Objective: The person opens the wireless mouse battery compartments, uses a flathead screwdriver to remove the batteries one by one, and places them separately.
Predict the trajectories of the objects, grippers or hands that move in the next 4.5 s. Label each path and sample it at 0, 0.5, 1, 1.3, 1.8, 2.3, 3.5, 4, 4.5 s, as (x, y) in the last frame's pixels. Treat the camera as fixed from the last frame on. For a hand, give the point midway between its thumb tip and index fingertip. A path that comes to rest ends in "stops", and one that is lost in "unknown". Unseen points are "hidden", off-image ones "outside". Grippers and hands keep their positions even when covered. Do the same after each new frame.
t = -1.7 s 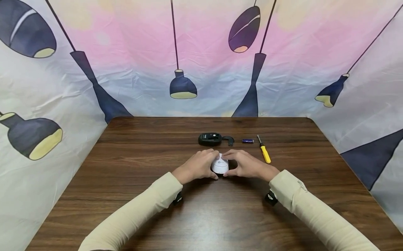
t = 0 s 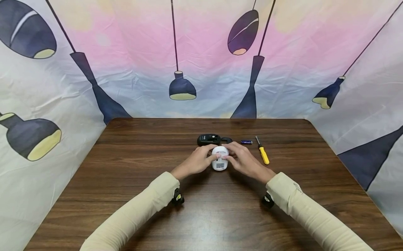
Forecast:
white battery cover: (220, 150) (220, 149) (219, 150) (221, 151) (221, 149) (222, 144) (233, 154) stops
left hand: (216, 152) (216, 150) (216, 152) (217, 156) (216, 155) (216, 158) (212, 157) (212, 160) (211, 160)
right hand: (217, 152) (216, 152) (215, 154) (217, 154) (218, 151) (219, 146) (228, 155) (228, 153) (228, 152)

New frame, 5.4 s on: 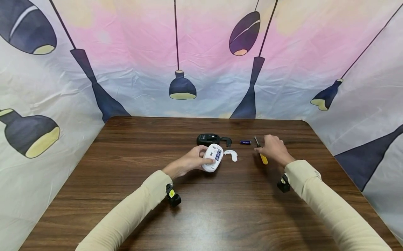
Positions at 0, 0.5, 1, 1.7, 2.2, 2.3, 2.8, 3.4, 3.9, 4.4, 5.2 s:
yellow-handled screwdriver: (261, 151) (261, 151) (261, 148) (250, 139) (241, 141) (240, 141) (236, 143) (235, 143) (242, 146) (244, 149) (244, 155)
left hand: (208, 157) (207, 156) (207, 154) (206, 151) (205, 149) (205, 150) (205, 150) (205, 149) (205, 149) (205, 149) (206, 152)
right hand: (255, 150) (259, 159) (261, 157) (252, 142) (243, 139) (242, 138) (235, 140) (232, 142) (244, 145) (246, 150) (243, 157)

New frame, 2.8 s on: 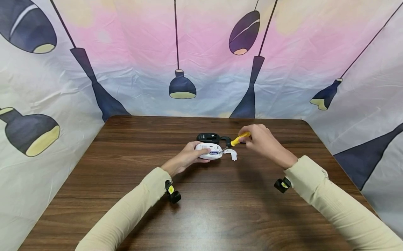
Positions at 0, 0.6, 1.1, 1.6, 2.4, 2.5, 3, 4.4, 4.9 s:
yellow-handled screwdriver: (236, 142) (234, 142) (241, 145) (244, 148) (243, 154) (243, 155) (244, 154) (263, 150) (263, 152)
right hand: (234, 139) (232, 141) (243, 144) (246, 149) (243, 156) (243, 156) (243, 157) (262, 158) (261, 159)

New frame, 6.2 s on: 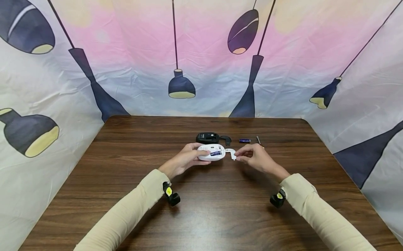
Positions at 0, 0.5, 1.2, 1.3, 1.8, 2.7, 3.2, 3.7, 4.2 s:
white wireless mouse: (211, 152) (212, 154) (213, 155) (213, 155) (213, 156) (212, 153) (208, 152) (204, 154) (202, 154)
blue AA battery: (216, 153) (217, 155) (217, 156) (217, 156) (217, 157) (217, 155) (227, 151) (242, 151) (246, 152)
left hand: (204, 151) (206, 152) (207, 154) (207, 154) (207, 154) (206, 152) (202, 150) (198, 150) (196, 151)
right hand: (232, 157) (217, 153) (216, 155) (216, 155) (217, 155) (215, 155) (228, 150) (243, 150) (245, 152)

